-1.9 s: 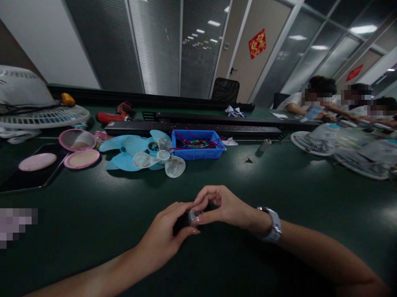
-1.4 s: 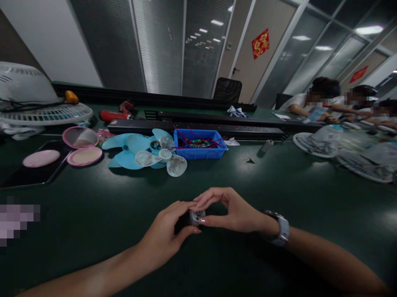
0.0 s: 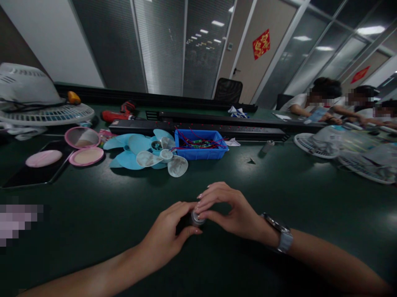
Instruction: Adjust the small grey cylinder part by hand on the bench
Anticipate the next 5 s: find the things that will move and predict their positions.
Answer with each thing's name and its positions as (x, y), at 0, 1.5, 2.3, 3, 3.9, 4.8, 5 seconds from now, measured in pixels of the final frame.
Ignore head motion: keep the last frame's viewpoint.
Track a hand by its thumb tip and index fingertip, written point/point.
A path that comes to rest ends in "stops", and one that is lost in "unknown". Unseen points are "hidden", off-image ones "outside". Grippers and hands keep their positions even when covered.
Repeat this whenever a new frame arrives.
left hand: (198, 228)/(202, 217) (198, 227)/(203, 212) (198, 228)/(203, 213) (197, 228)/(202, 214) (198, 227)/(203, 214) (197, 227)/(205, 207) (197, 227)/(205, 207)
right hand: (200, 220)/(197, 212) (201, 219)/(195, 212) (201, 222)/(196, 212) (202, 221)/(195, 209) (203, 223)/(194, 211) (231, 212)/(226, 205) (231, 216)/(224, 202)

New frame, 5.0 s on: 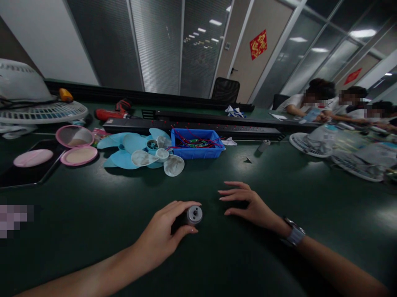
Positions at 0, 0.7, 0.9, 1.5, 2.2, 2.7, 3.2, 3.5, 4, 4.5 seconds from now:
left hand: (193, 226)/(201, 206) (194, 227)/(198, 215) (194, 227)/(198, 215) (194, 227)/(198, 214) (193, 226)/(201, 206) (193, 226)/(201, 206) (194, 228)/(199, 215) stops
right hand: (227, 215)/(220, 201) (192, 218)/(190, 210) (194, 222)/(190, 211) (196, 223)/(194, 209) (223, 204)/(223, 197) (226, 210)/(225, 203) (195, 219)/(194, 212) (193, 220)/(194, 213) (197, 226)/(193, 207) (195, 219)/(189, 211)

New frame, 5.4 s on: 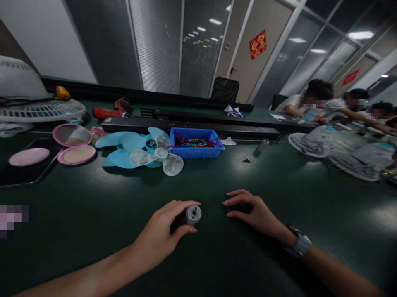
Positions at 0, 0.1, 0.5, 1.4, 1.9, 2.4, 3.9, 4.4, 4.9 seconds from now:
left hand: (192, 225)/(200, 205) (191, 226)/(200, 206) (192, 227)/(198, 211) (192, 226)/(197, 213) (192, 226)/(200, 206) (192, 225)/(200, 205) (192, 227)/(196, 216) (192, 226)/(195, 215) (193, 226)/(198, 212)
right hand: (229, 216)/(226, 205) (228, 213)/(226, 206) (199, 219)/(198, 209) (194, 222)/(191, 210) (223, 207)/(224, 194) (230, 214)/(228, 205) (191, 221)/(191, 209) (195, 220)/(188, 206) (193, 217)/(192, 208)

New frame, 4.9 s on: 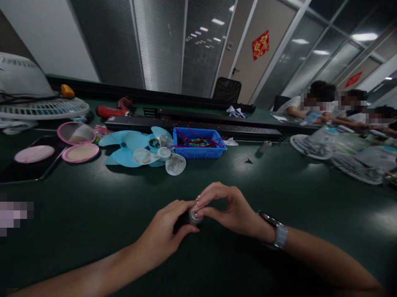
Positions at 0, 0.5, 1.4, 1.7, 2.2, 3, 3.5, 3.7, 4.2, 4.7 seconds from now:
right hand: (197, 216)/(196, 208) (233, 211)/(231, 205) (196, 219)/(195, 212) (197, 226)/(193, 210) (198, 217)/(198, 211) (197, 220)/(197, 210) (227, 204)/(228, 196) (238, 213)/(235, 206) (231, 212)/(229, 203) (196, 220)/(195, 212)

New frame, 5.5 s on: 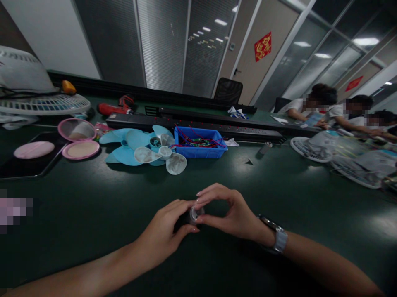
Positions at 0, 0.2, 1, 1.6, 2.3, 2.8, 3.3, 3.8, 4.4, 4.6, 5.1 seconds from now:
left hand: (195, 225)/(200, 215) (195, 225)/(200, 214) (194, 224)/(203, 205) (195, 226)/(201, 210) (195, 226)/(200, 216) (195, 225)/(201, 213) (194, 226)/(201, 212) (194, 225)/(203, 205) (195, 225)/(201, 209) (195, 225)/(200, 215) (195, 225)/(201, 211)
right hand: (199, 222)/(196, 208) (197, 219)/(196, 209) (235, 217)/(233, 207) (199, 220)/(199, 211) (197, 220)/(195, 210) (197, 218)/(198, 212) (201, 213)/(201, 205) (239, 216)/(236, 207) (203, 222)/(203, 213) (196, 221)/(195, 213) (199, 218)/(197, 210)

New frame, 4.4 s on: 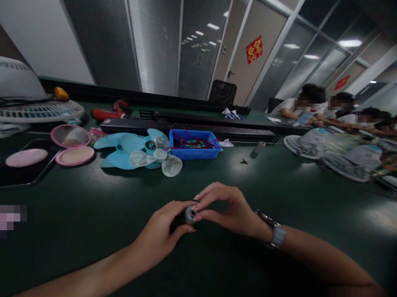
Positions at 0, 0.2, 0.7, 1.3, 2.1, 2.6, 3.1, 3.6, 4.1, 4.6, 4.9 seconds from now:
right hand: (198, 221)/(196, 212) (191, 221)/(190, 212) (194, 218)/(191, 210) (191, 219)/(190, 209) (234, 214)/(230, 204) (206, 217)/(203, 208) (195, 221)/(191, 206) (193, 217)/(190, 209) (195, 214)/(195, 205) (236, 214)/(233, 207) (233, 213)/(231, 206)

